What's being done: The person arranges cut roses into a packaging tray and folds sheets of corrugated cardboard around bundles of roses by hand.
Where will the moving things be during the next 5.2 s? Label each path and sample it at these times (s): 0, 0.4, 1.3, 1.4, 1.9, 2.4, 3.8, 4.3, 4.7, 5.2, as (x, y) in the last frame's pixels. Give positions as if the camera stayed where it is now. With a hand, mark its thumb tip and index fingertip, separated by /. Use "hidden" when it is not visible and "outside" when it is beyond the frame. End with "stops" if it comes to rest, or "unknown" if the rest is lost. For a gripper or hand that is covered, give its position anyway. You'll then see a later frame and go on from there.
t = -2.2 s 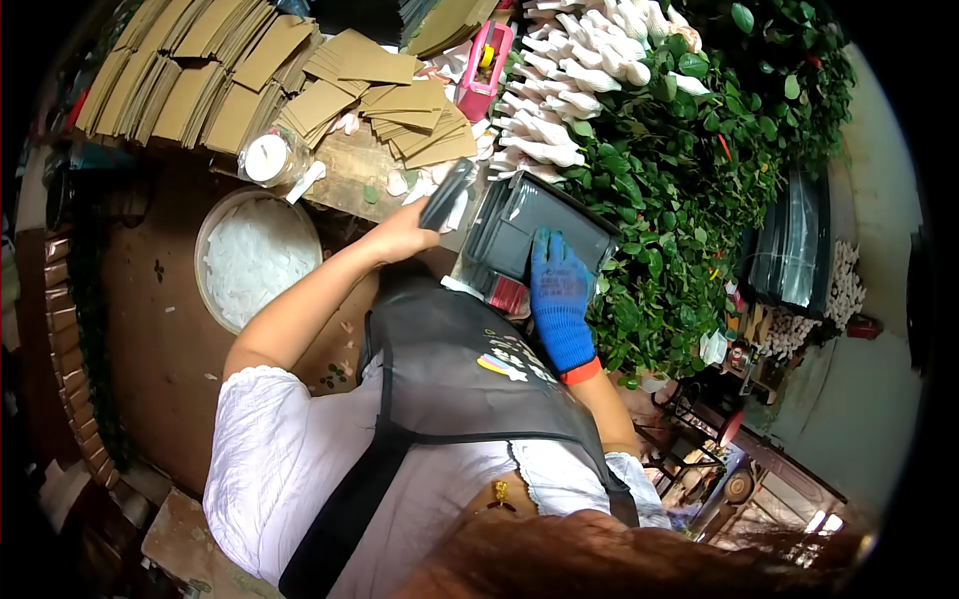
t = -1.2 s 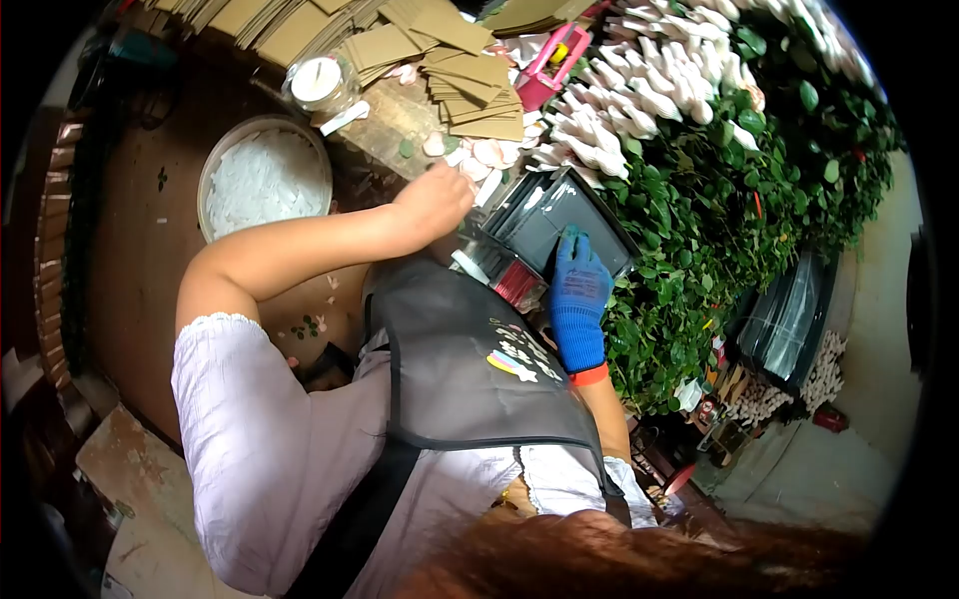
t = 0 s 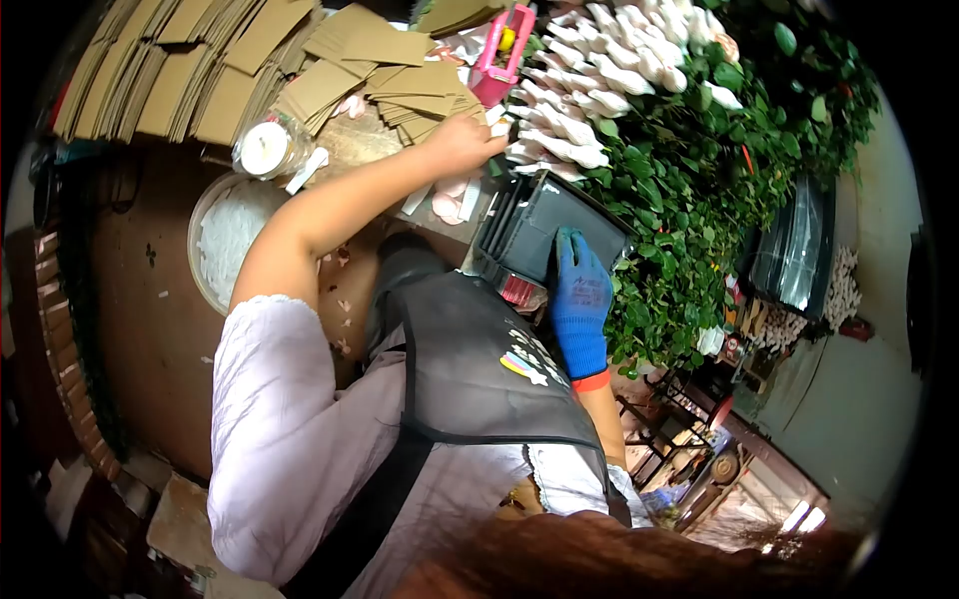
black stapler: hidden (498, 257) (586, 274) (582, 269) (600, 281) (464, 177) (396, 149) stops
rose bundle in black corrugated wrap: (557, 232) (597, 251) (596, 269) (597, 270) (594, 264) (631, 312) (598, 272) (593, 266) (590, 260) (576, 240)
left hand: (474, 168)/(498, 144) (540, 320)/(551, 254) (572, 282)/(609, 255) (572, 284)/(610, 260) (570, 293)/(600, 270) (548, 208)/(539, 162) (584, 264)/(592, 241) (630, 254)/(628, 239) (637, 274)/(637, 266) (627, 287)/(638, 273)
right hand: (563, 267)/(565, 230) (506, 308)/(568, 233) (602, 337)/(609, 316) (598, 331)/(606, 309) (610, 335)/(617, 326) (620, 347)/(639, 315) (603, 323)/(628, 298) (603, 328)/(629, 300) (593, 310)/(613, 295) (605, 272)/(602, 273)

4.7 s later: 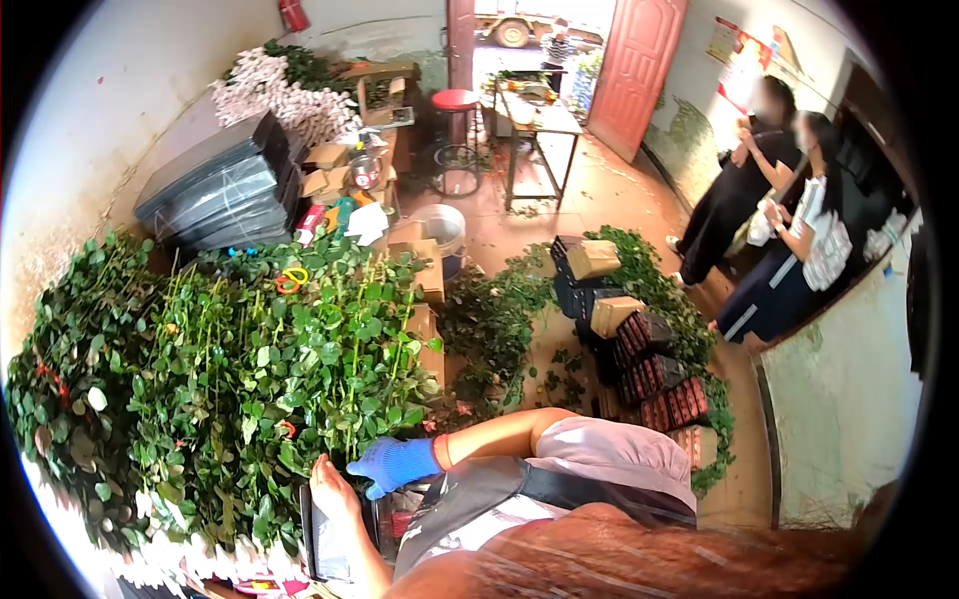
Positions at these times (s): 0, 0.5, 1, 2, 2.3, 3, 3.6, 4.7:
rose bundle in black corrugated wrap: (342, 524) (340, 523) (338, 524) (333, 550) stops
left hand: (327, 464)/(323, 458) (344, 461)/(330, 447) (371, 459)/(329, 442) (349, 581)/(330, 582) outside (271, 581)/(277, 581) (295, 586)/(300, 590) (332, 570)/(343, 575)
right hand: (376, 498)/(358, 472) (352, 464)/(357, 457) (389, 432)/(384, 436) (354, 497)/(352, 501) (356, 521)/(363, 523) (356, 523)/(363, 527) (357, 524)/(363, 529) (363, 527)/(365, 528)

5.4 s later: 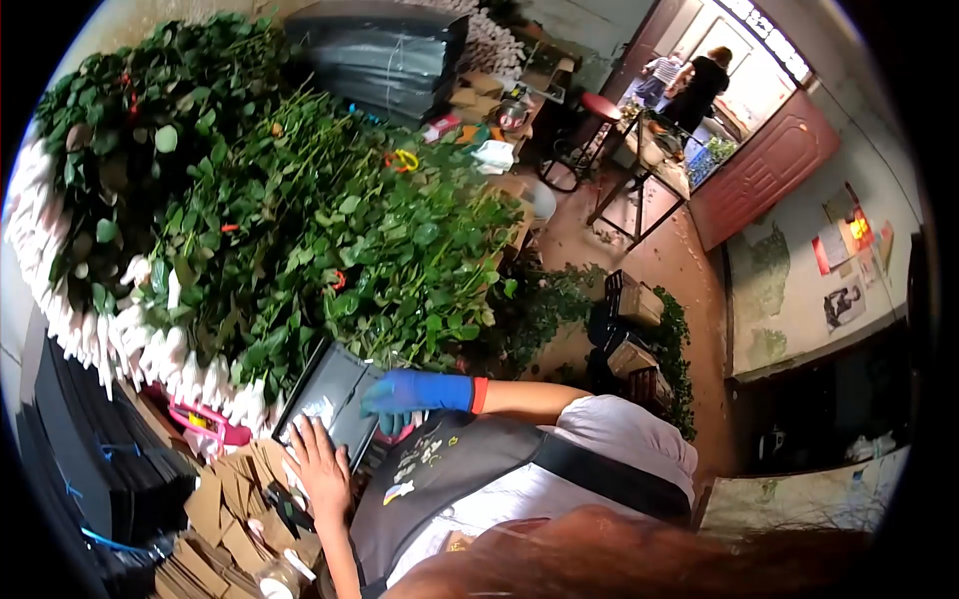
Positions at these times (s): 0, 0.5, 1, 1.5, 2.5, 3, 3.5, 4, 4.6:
rose bundle in black corrugated wrap: (333, 404) (332, 410) (330, 412) (331, 412) (326, 412) (328, 409) (318, 425) (311, 428) (354, 397)
left hand: (340, 450)/(316, 422) (234, 470)/(215, 470) (216, 444)/(219, 442) (211, 437)/(218, 440) (227, 466)/(245, 458) (226, 439)/(244, 436) (236, 431)/(245, 434) (260, 441)/(265, 422) (326, 320)/(321, 295)
right hand: (366, 406)/(366, 419) (364, 403)/(362, 415) (364, 403)/(361, 411) (364, 402)/(363, 409) (294, 494)/(301, 487) (316, 484)/(304, 486) (294, 489)/(301, 482) (397, 450)/(397, 461) (430, 379)/(428, 392)

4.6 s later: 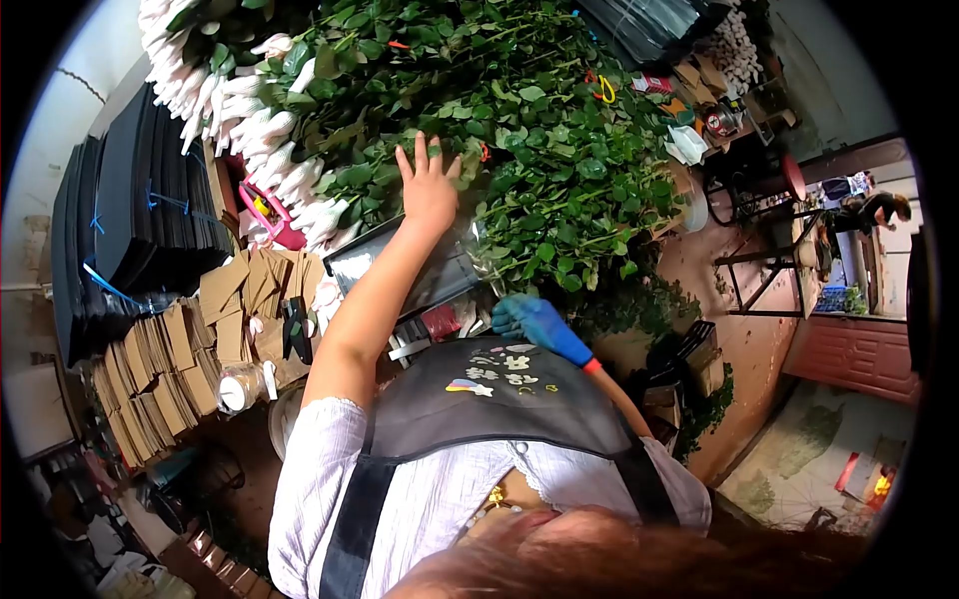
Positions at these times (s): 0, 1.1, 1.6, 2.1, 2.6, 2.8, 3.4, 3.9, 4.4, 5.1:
rose bundle in black corrugated wrap: (427, 270) (408, 265) (411, 258) (556, 380) (660, 537) (684, 593) (696, 525) (695, 455) (709, 426) (710, 507)
left hand: (447, 183)/(457, 157) (372, 324)/(384, 335) (327, 268)/(368, 258) (370, 321)/(458, 298) (614, 495)/(629, 475) (662, 504)/(679, 511) (653, 475)/(676, 422) (616, 436)/(639, 373) (586, 394)/(603, 348) (626, 446)/(636, 438)
right hand: (507, 300)/(495, 309) (365, 346)/(362, 329) (331, 362)/(366, 337) (646, 376)/(621, 338) (674, 469)/(660, 449) (687, 558)/(685, 556) (649, 494)/(677, 464) (665, 450)/(671, 419) (667, 440)/(679, 412) (675, 506)/(667, 501)

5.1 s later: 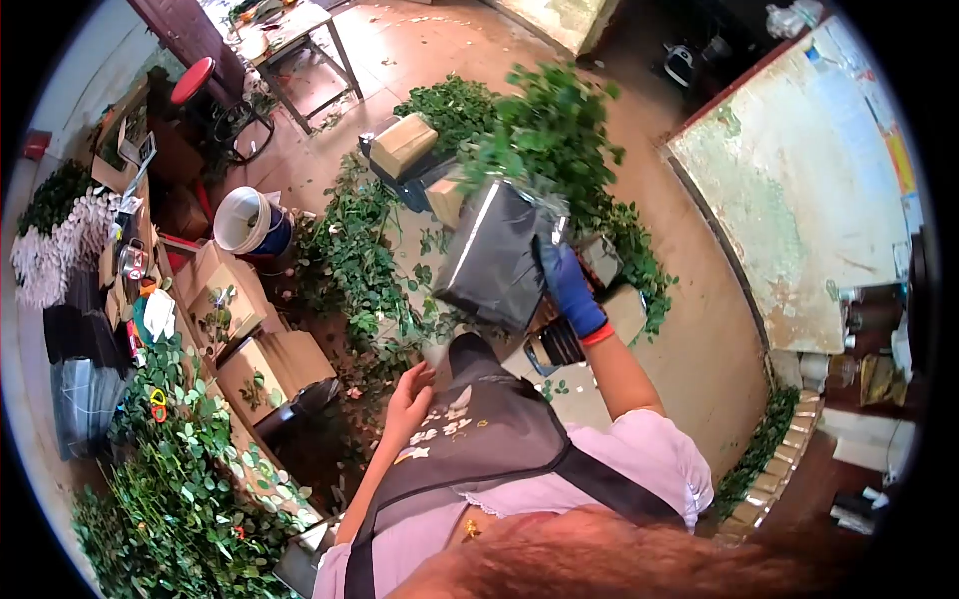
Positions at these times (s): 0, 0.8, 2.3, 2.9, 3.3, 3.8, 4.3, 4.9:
rose bundle in black corrugated wrap: (502, 252) (538, 232) (556, 204) stops
left hand: (427, 390)/(423, 364) (412, 429)/(398, 411) (300, 556)/(320, 564) (304, 558)/(317, 564) (314, 548)/(316, 554) (314, 553)/(318, 559) (305, 557)/(309, 561) (306, 557)/(309, 561)
right hand: (542, 242)/(539, 246) (537, 250)/(541, 243) (395, 350)/(399, 345) (399, 333)/(404, 328) (404, 329)/(410, 323) (404, 328)/(408, 322) (400, 335)/(406, 329) (390, 339)/(398, 334)

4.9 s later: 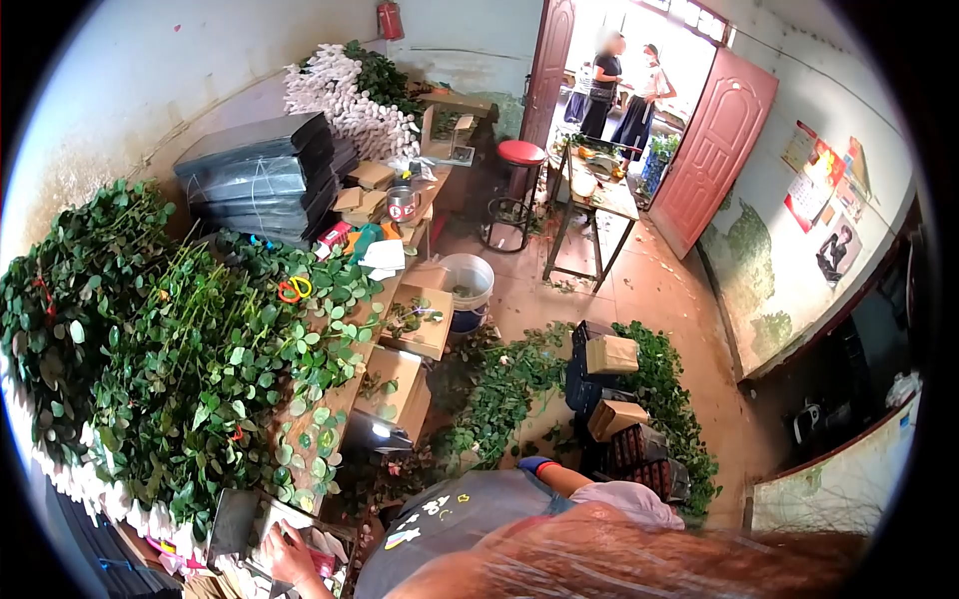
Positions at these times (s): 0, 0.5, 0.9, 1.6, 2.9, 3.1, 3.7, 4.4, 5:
brown corrugated cardboard sheet: (387, 385) (387, 385) (387, 385) (388, 381) (481, 354) (429, 351) (193, 578) (231, 566) (228, 571)
left hand: (280, 523)/(275, 527) (282, 523)/(277, 527) (282, 525)/(279, 529) (281, 529)/(282, 533) (459, 413)/(446, 376) (409, 413)/(401, 388) (231, 568)/(249, 569) (284, 556)/(261, 537) (292, 557)/(260, 539)
right hand: (517, 469)/(520, 471) (516, 468)/(520, 470) (511, 466)/(524, 462) (395, 392)/(405, 401) (545, 342)/(523, 338) (479, 285)/(434, 272) (161, 505)/(152, 504) (208, 532)/(197, 527) (222, 568)/(199, 560)

